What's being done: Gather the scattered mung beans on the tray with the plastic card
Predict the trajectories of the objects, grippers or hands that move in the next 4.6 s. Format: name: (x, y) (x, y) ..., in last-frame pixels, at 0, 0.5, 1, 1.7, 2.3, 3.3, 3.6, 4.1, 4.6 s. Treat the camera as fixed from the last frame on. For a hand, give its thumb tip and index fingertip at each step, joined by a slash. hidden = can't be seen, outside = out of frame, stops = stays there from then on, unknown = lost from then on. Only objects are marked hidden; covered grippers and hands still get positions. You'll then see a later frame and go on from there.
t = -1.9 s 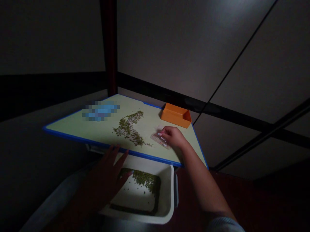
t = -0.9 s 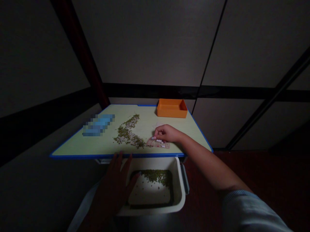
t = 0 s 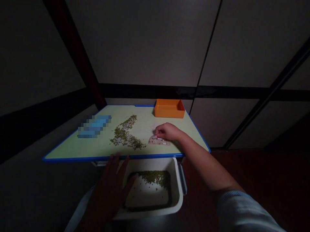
pink translucent plastic card (protractor): (159, 140) (161, 133) (160, 135) (160, 137) (159, 134) (161, 138) (159, 139) (159, 138) (159, 142)
right hand: (156, 137)/(157, 137) (159, 129)/(162, 130) (158, 131)/(160, 132) (157, 134)/(158, 134) (156, 131)/(157, 132) (158, 132)/(160, 134) (156, 134)/(159, 136) (156, 134)/(158, 135) (154, 137)/(157, 138)

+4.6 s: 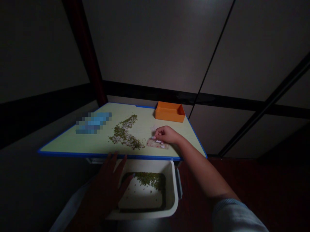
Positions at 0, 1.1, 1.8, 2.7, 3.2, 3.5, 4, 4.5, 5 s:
pink translucent plastic card (protractor): (157, 144) (160, 137) (155, 136) (147, 139) (154, 141) (156, 139) (153, 145) (153, 143) (155, 140)
right hand: (153, 139)/(157, 140) (157, 133)/(160, 134) (152, 133)/(155, 132) (143, 137)/(145, 138) (150, 138)/(152, 138) (152, 138)/(155, 136) (148, 145)/(151, 142) (147, 142)/(153, 139) (150, 137)/(155, 135)

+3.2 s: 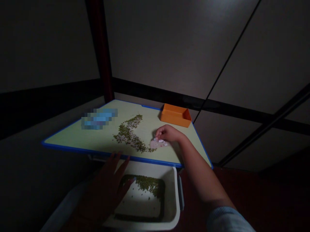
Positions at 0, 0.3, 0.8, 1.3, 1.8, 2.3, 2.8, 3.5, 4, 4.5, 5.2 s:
pink translucent plastic card (protractor): (158, 144) (161, 143) (157, 148) (157, 146) (159, 143) (166, 144) stops
right hand: (155, 141)/(156, 140) (158, 141)/(160, 139) (152, 148)/(155, 145) (152, 144)/(157, 142) (155, 139)/(160, 138) (162, 143)/(165, 140) (164, 144)/(166, 142) (163, 144)/(165, 142) (161, 145)/(165, 142) (161, 146)/(164, 143) (163, 144)/(166, 142)

